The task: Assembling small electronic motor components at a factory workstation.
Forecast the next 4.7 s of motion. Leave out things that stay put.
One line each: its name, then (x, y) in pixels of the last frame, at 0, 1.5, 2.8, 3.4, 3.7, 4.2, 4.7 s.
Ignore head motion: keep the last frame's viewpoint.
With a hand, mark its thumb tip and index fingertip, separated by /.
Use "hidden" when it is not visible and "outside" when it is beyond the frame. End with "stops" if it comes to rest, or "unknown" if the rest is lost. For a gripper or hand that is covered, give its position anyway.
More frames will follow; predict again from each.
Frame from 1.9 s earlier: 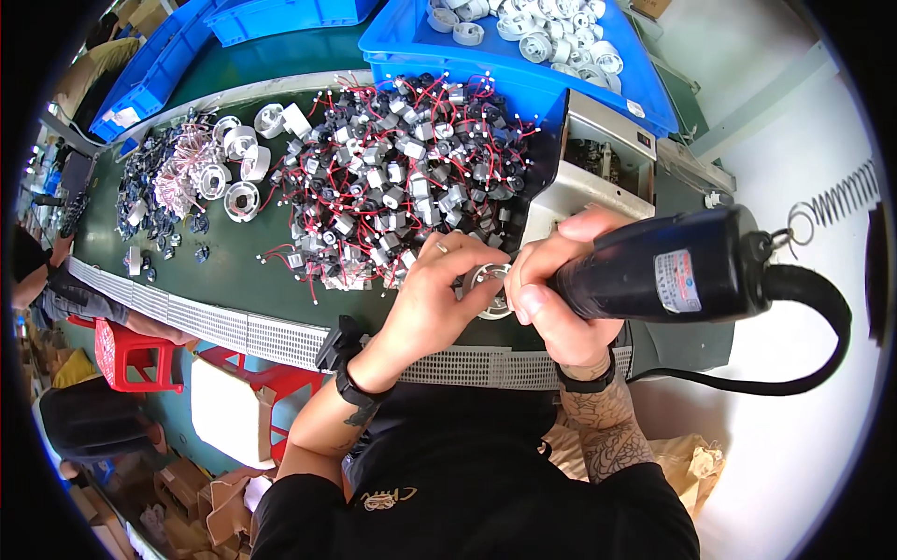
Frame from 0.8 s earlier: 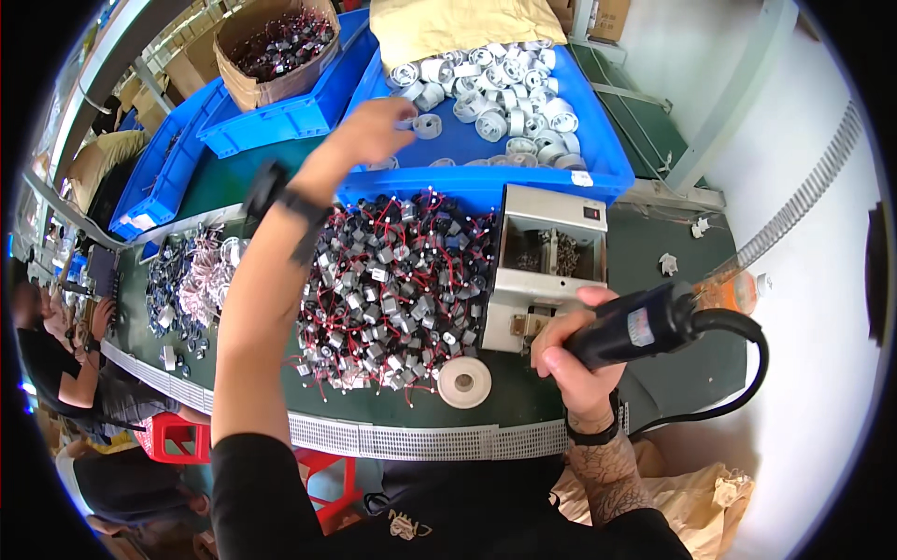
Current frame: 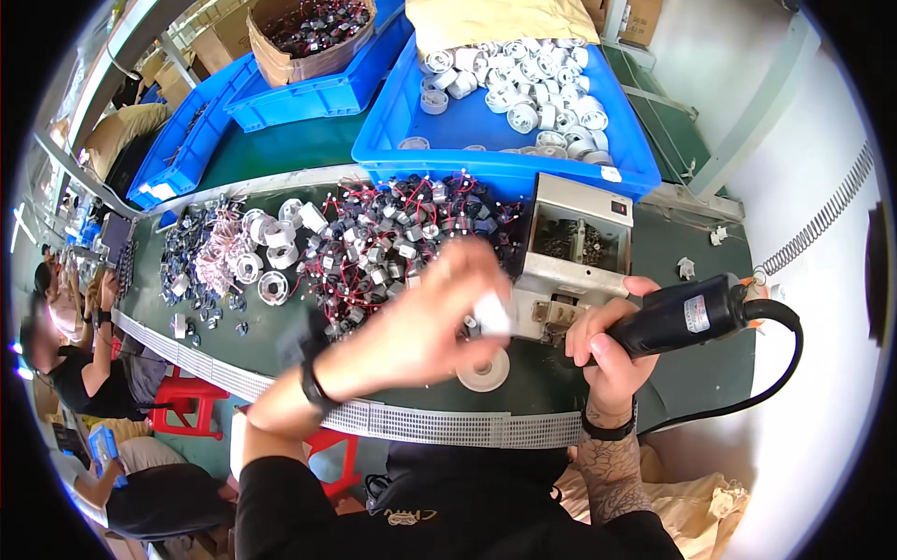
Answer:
black electric screwdriver: (673, 318) (668, 310) (592, 337) (644, 365) (647, 324) (618, 323) (627, 315)
round white plastic housing: (491, 314) (481, 367) (480, 364) (484, 368) (255, 249) hidden hidden
left hand: (493, 324)/(507, 277) (477, 356)/(480, 341) (476, 352)/(470, 327) (469, 357)/(465, 348) (251, 239)/(248, 241) (451, 126)/(450, 104) (522, 121)/(522, 112)
right hand: (595, 336)/(631, 270) (579, 312)/(625, 254) (482, 360)/(507, 300) (573, 377)/(620, 282) (585, 342)/(619, 270) (543, 348)/(578, 285) (557, 339)/(592, 278)

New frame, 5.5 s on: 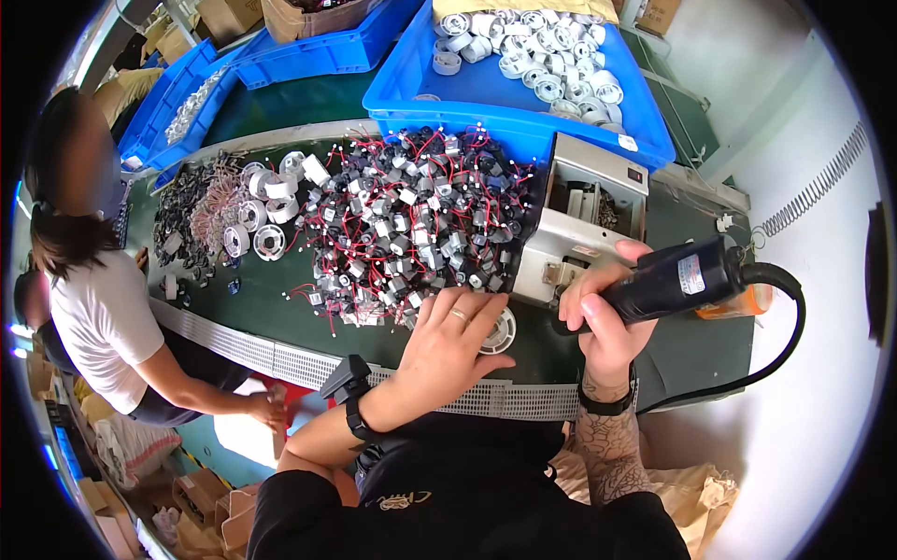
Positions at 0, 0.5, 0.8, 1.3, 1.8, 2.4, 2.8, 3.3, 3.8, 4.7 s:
black electric screwdriver: (662, 284) (657, 281) (652, 276) (656, 274) (654, 273) (665, 273) (706, 280) (685, 283) (663, 299) (606, 300)
small motor with red wires: hidden hidden (449, 166) (422, 165) (401, 165) (494, 329) (485, 327) stops
left hand: (507, 364)/(506, 298) (437, 223)/(422, 205) (441, 168)/(433, 158) (412, 154)/(414, 153) (411, 162)/(409, 165) (516, 304)/(502, 293) (478, 331)/(481, 312) (483, 316)/(484, 291) (485, 322)/(484, 276) (481, 321)/(476, 312)
right hand: (585, 300)/(620, 239) (578, 299)/(612, 239) (574, 293)/(611, 237) (578, 290)/(614, 234) (578, 288)/(614, 233) (588, 285)/(621, 230) (617, 269)/(662, 219) (593, 279)/(639, 229) (533, 318)/(586, 226) (502, 319)/(542, 244)

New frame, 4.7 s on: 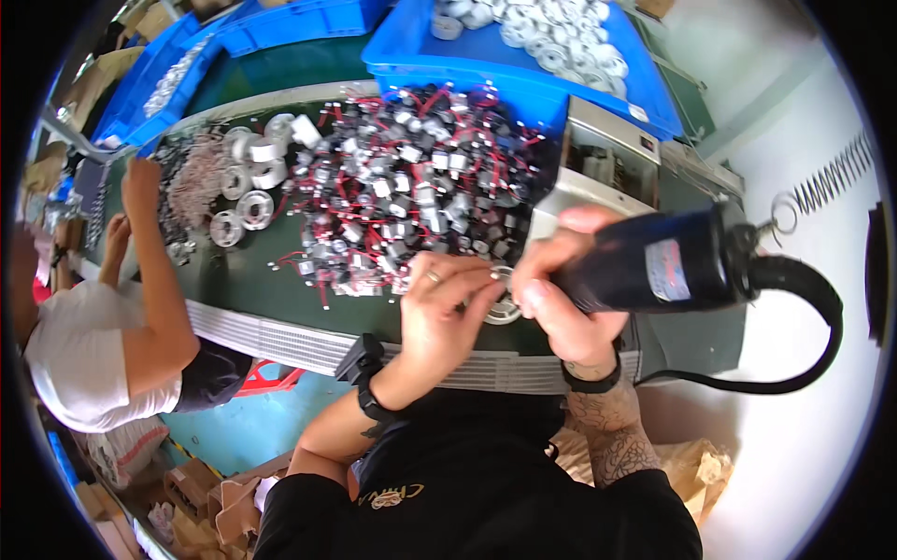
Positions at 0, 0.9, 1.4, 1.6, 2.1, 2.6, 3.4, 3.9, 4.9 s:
black electric screwdriver: (648, 265) (656, 255) (657, 250) (681, 252) (678, 252) (683, 247) (713, 246) (715, 251) (658, 259)
round white plastic housing: hidden (537, 28) (564, 25) (584, 92) (510, 298) (513, 298) (513, 298) (511, 297) (505, 296)
small motor with red wires: hidden hidden hidden hidden hidden (420, 152) (508, 292) stops
left hand: (497, 288)/(493, 278) (504, 40)/(505, 21) (559, 34)/(561, 13) (589, 126)/(580, 75) (493, 312)/(521, 252) (410, 155)/(413, 140) (501, 289)/(504, 277) (505, 283)/(499, 277) (501, 288)/(497, 274)
right hand: (535, 283)/(585, 202) (578, 270)/(617, 211) (584, 265)/(621, 211) (603, 262)/(642, 208) (603, 267)/(636, 210) (610, 259)/(645, 204) (629, 235)/(674, 187) (626, 256)/(668, 192) (532, 281)/(570, 211)

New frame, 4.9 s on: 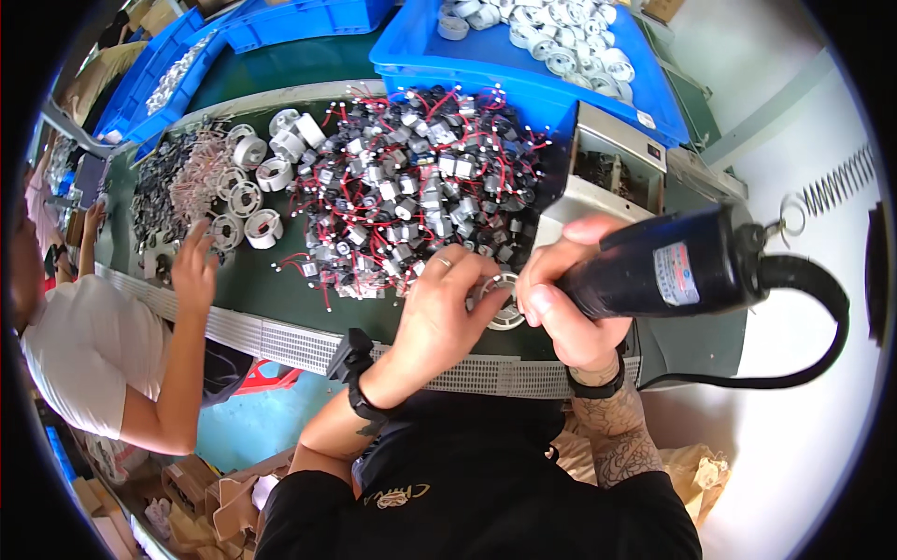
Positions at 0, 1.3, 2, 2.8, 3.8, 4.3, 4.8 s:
black electric screwdriver: (656, 266) (696, 254) (647, 249) (640, 241) (675, 245) stops
round white plastic housing: hidden hidden hidden (602, 90) (507, 300) stops
left hand: (498, 292)/(493, 278) (458, 106)/(454, 104) (568, 91)/(567, 90) (600, 109)/(593, 91) (512, 300)/(504, 250) (454, 246)/(455, 211) (420, 164)/(404, 168)
right hand: (529, 287)/(568, 218) (622, 258)/(658, 204) (574, 264)/(611, 211) (568, 260)/(606, 209) (598, 258)/(626, 207) (603, 257)/(630, 207) unknown

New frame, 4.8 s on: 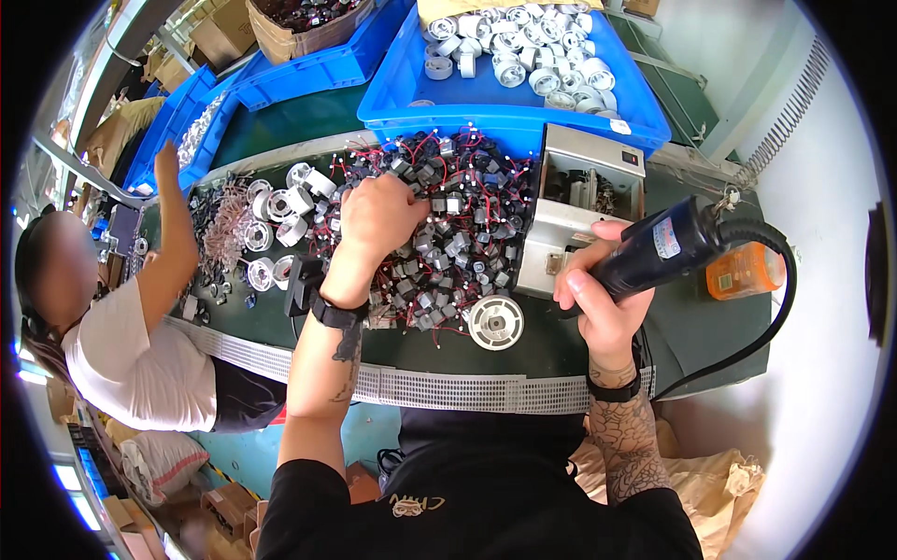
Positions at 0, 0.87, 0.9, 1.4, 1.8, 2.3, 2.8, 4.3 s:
black electric screwdriver: (657, 249) (657, 247) (658, 248) (700, 261) (693, 255) (677, 281) (623, 294) (634, 283)
small motor with red wires: (419, 200) (495, 310) (498, 313) (498, 319) (497, 320) (498, 321) (498, 323) hidden
left hand: (419, 204)/(406, 209) (493, 294)/(492, 287) (496, 296)/(496, 288) (499, 308)/(496, 290) (496, 318)/(496, 296) (498, 319)/(497, 293) (498, 321)/(497, 294) (504, 86)/(506, 81)

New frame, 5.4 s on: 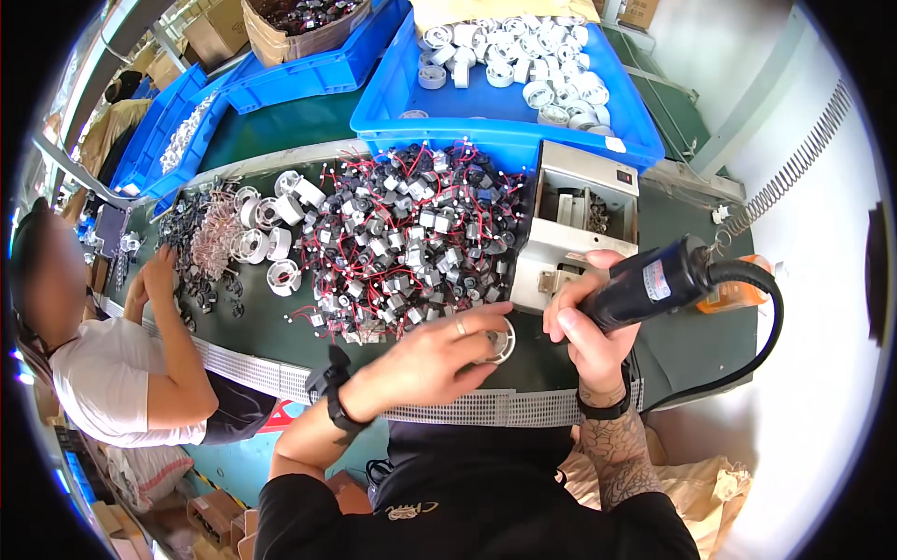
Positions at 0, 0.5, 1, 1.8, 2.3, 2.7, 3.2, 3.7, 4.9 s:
black electric screwdriver: (642, 287) (648, 282) (665, 277) (686, 276) (688, 281) (677, 271) (634, 289) (621, 294) (666, 257)
round white plastic housing: (491, 340) (488, 341) (488, 341) (489, 338) (489, 339) (487, 339) (489, 338) (488, 340) (255, 205)
small motor with red wires: hidden (437, 232) (470, 321) (485, 335) (488, 337) (490, 337) (492, 336) (491, 337) hidden
left hand: (489, 369)/(487, 357) (436, 240)/(427, 227) (471, 293)/(466, 287) (477, 335)/(467, 308) (485, 336)/(467, 293) (486, 334)/(467, 293) (487, 334)/(469, 293) (487, 336)/(470, 294) (264, 203)/(240, 176)
right hand: (561, 311)/(592, 249) (564, 310)/(596, 248) (581, 299)/(615, 238) (592, 278)/(636, 226) (595, 281)/(637, 224) (590, 289)/(628, 226) (510, 323)/(545, 239) (498, 323)/(530, 244) (580, 285)/(618, 212)

